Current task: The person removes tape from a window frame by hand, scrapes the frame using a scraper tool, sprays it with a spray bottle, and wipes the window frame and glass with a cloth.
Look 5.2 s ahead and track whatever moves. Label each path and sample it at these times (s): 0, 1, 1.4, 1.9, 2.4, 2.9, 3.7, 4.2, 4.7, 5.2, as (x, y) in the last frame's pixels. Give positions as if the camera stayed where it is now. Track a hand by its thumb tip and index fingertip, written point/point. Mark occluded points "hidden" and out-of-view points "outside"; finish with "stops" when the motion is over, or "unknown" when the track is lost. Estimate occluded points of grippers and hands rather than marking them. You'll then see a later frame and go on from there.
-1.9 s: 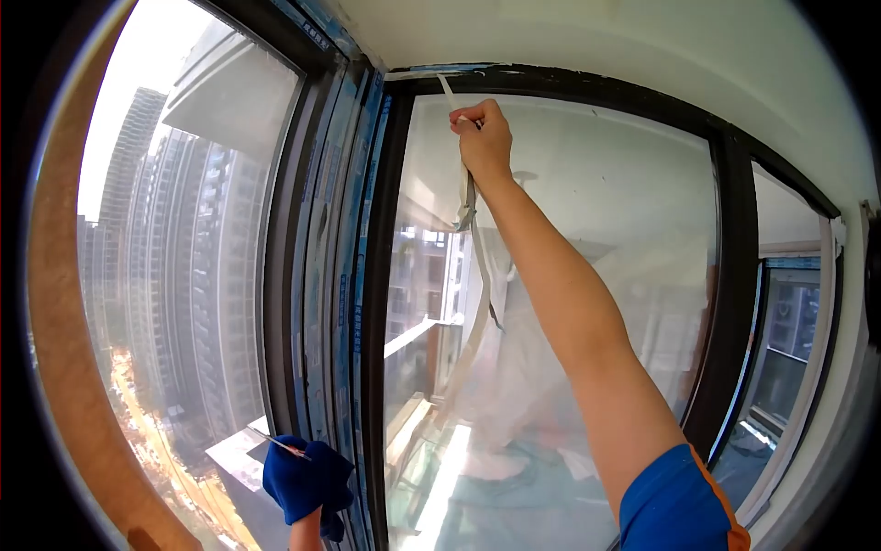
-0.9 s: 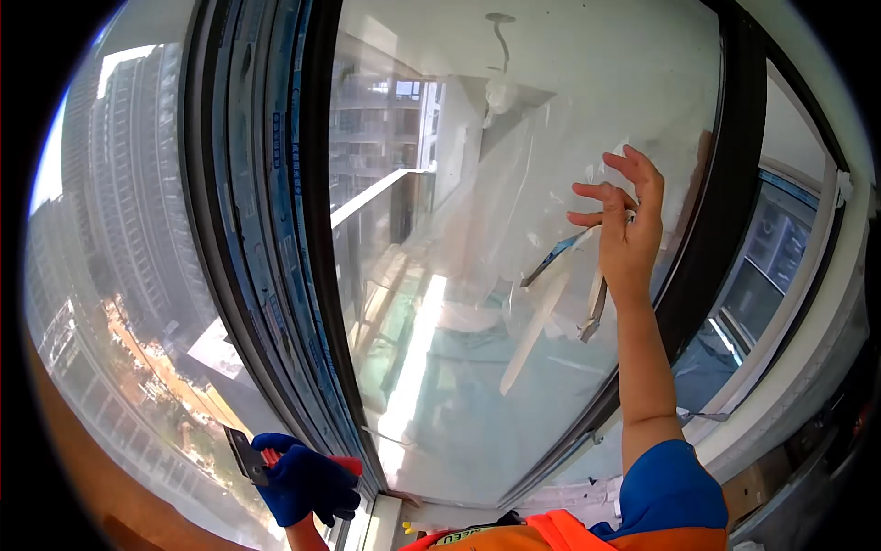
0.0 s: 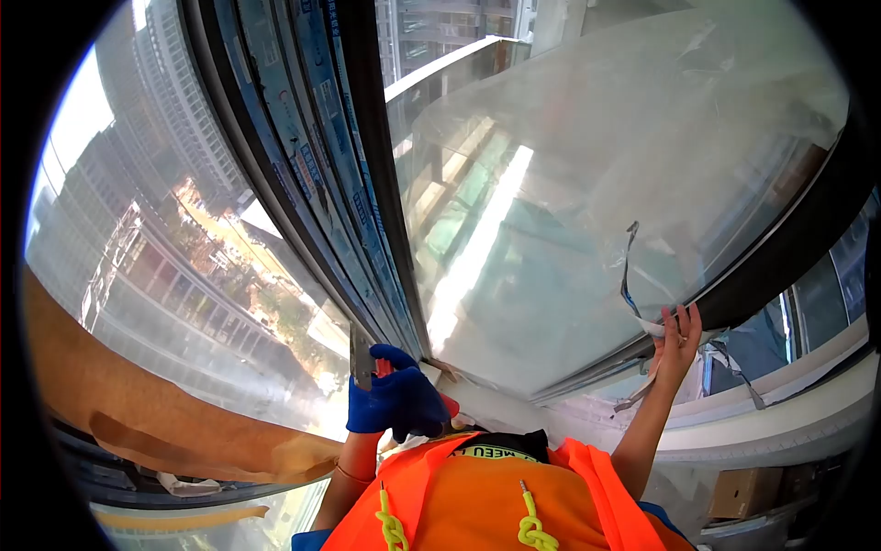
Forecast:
long strip of peeled tape: (650, 325) (607, 329) (634, 325) (589, 335) (701, 428) (656, 460) outside (637, 526) (629, 486) (650, 430)
red-handled metal scraper: (372, 364) (553, 356) (496, 310) (615, 222) (671, 158) (661, 155) (576, 126) (544, 170) (495, 236) (428, 327)
blue cloth: (396, 399) (541, 383) (502, 346) (571, 265) (628, 192) (622, 203) (561, 204) (516, 287) (524, 378) (477, 377)
left hand: (397, 365)/(394, 357) (580, 380)/(570, 363) (536, 320)/(522, 318) (621, 246)/(610, 235) (666, 171)/(651, 161) (657, 179)/(648, 159) (586, 161)/(584, 143) (511, 249)/(506, 227) (503, 362)/(517, 339) (475, 356)/(483, 335)
right hand: (677, 318)/(692, 305) (657, 313)/(667, 274) (701, 335)/(688, 291) (587, 322)/(593, 317) (711, 438)/(703, 429) (679, 493)/(670, 502) outside (691, 507)/(678, 506) (636, 506)/(643, 498) (599, 457)/(601, 455)

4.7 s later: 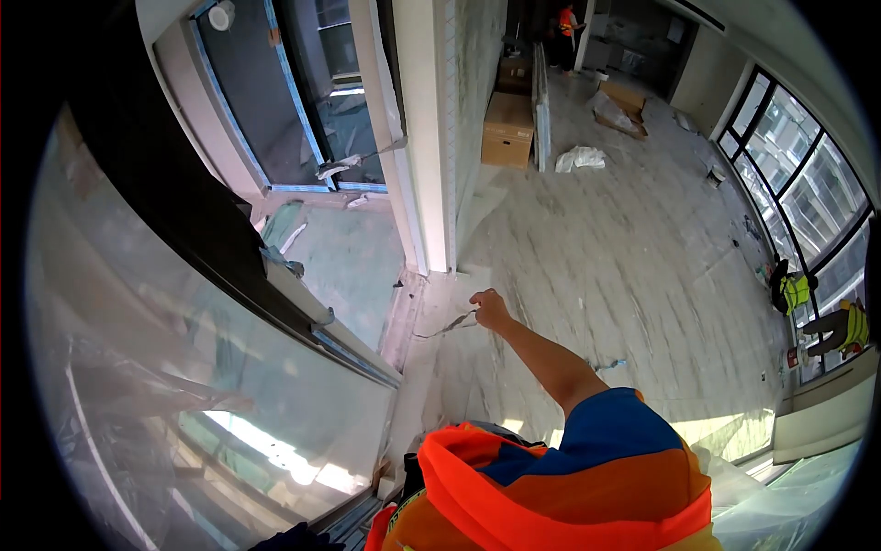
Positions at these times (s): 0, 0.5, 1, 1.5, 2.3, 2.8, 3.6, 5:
long strip of peeled tape: (454, 324) (376, 331) hidden hidden hidden hidden hidden hidden
blue cloth: (296, 540) outside hidden hidden hidden hidden hidden hidden
right hand: (478, 311)/(470, 302) (406, 390)/(405, 385) unknown

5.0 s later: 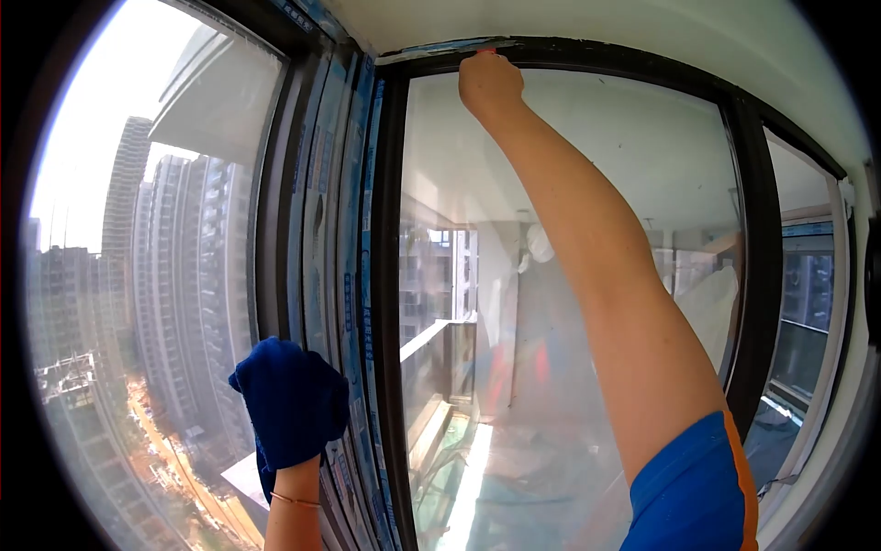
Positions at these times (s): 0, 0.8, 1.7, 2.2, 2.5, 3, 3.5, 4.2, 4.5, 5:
red-handled metal scraper: (486, 50) (486, 47) (509, 50) (504, 57) (496, 53) (483, 56) (376, 42) (484, 225) (499, 311) (495, 387)
blue cloth: (290, 401) (288, 401) (291, 401) (292, 399) (293, 400) (295, 400) (294, 399) (284, 408) (341, 451) (376, 468)
left hand: (317, 360)/(302, 376) (313, 365)/(300, 374) (319, 366)/(306, 378) (317, 359)/(305, 370) (316, 362)/(302, 370) (317, 359)/(304, 371) (318, 356)/(304, 374) (288, 361)/(258, 338) (340, 389)/(335, 342) (398, 430)/(392, 401)
right hand: (478, 84)/(477, 79) (479, 72)/(489, 58) (507, 65)/(504, 64) (502, 71)/(501, 73) (489, 69)/(488, 69) (483, 64)/(471, 75) (392, 55)/(370, 76) (555, 266)/(526, 297) (587, 335)/(559, 379) (570, 405)/(553, 427)

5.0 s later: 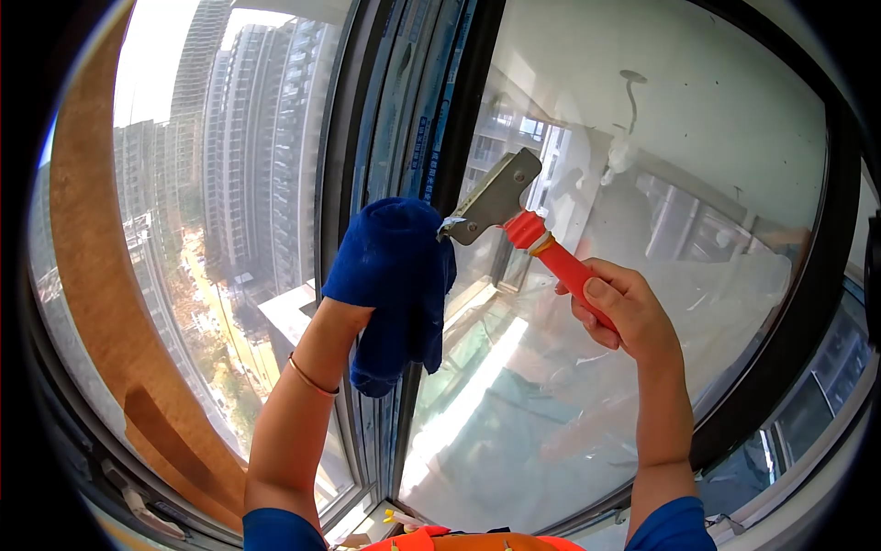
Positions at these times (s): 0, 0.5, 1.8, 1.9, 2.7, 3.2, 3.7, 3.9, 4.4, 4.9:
red-handled metal scraper: (527, 231) (646, 89) outside outside outside outside outside outside outside outside
blue cloth: (395, 278) (390, 250) (352, 202) stops
left hand: (426, 245)/(430, 220) (408, 204)/(400, 198) (389, 184)/(377, 155) (383, 174)/(374, 153) (393, 191)/(378, 165) (378, 168)/(374, 167) (378, 167)/(374, 169) (390, 190)/(374, 161) (383, 166)/(377, 170) (378, 174)/(371, 168)
right hand: (591, 275)/(570, 296) (673, 151)/(657, 149) outside outside outside outside outside outside outside outside

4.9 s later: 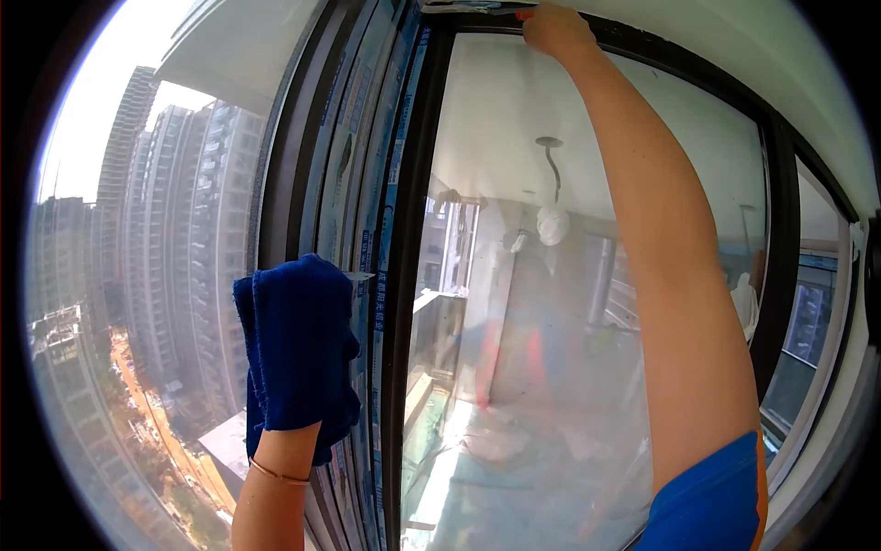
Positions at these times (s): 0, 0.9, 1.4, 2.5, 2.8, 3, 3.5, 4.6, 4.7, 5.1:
red-handled metal scraper: (523, 14) (517, 14) (501, 11) (508, 11) (509, 12) (505, 7) (502, 8) (470, 3) (475, 5) (480, 4)
left hand: (325, 311)/(316, 306) (333, 315)/(321, 296) (324, 312)/(321, 287) (326, 313)/(322, 291) (328, 309)/(324, 287) (327, 303)/(323, 285) (316, 302)/(320, 286) (320, 304)/(322, 287) (288, 298)/(315, 283) (288, 299)/(316, 283)
right hand: (532, 22)/(523, 17) (527, 25)/(530, 22) (504, 27)/(504, 22) (519, 16)/(515, 12) (523, 22)/(521, 15) (517, 23)/(517, 21) (510, 26)/(510, 21) (471, 23)/(476, 19) (476, 27)/(479, 22) (488, 13)/(494, 8)

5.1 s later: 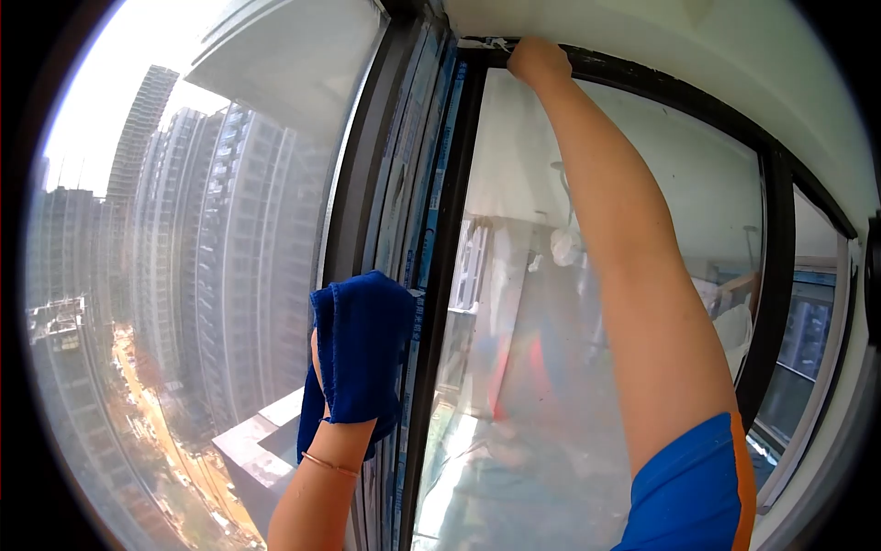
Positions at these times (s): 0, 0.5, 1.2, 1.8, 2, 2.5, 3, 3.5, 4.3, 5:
red-handled metal scraper: (515, 45) (512, 49) (504, 49) (539, 59) (527, 55) (525, 54) (516, 52) (516, 56) (503, 57) (554, 464)
blue cloth: (359, 353) (359, 355) (359, 354) (354, 356) (354, 355) (351, 356) (355, 355) (354, 357) (354, 356) (428, 501)
left hand: (347, 308)/(371, 295) (362, 314)/(372, 299) (376, 318)/(374, 299) (384, 320)/(372, 301) (380, 320)/(373, 307) (391, 332)/(379, 318) (390, 322)/(380, 310) (385, 319)/(373, 300) (389, 320)/(374, 298) (454, 485)/(442, 457)
right hand: (522, 56)/(527, 49) (518, 66)/(515, 52) (492, 71)/(497, 61) (546, 73)/(543, 60) (534, 68)/(531, 58) (535, 71)/(532, 63) (515, 73)/(518, 68) (520, 77)/(520, 73) (498, 75)/(513, 63) (559, 509)/(555, 495)

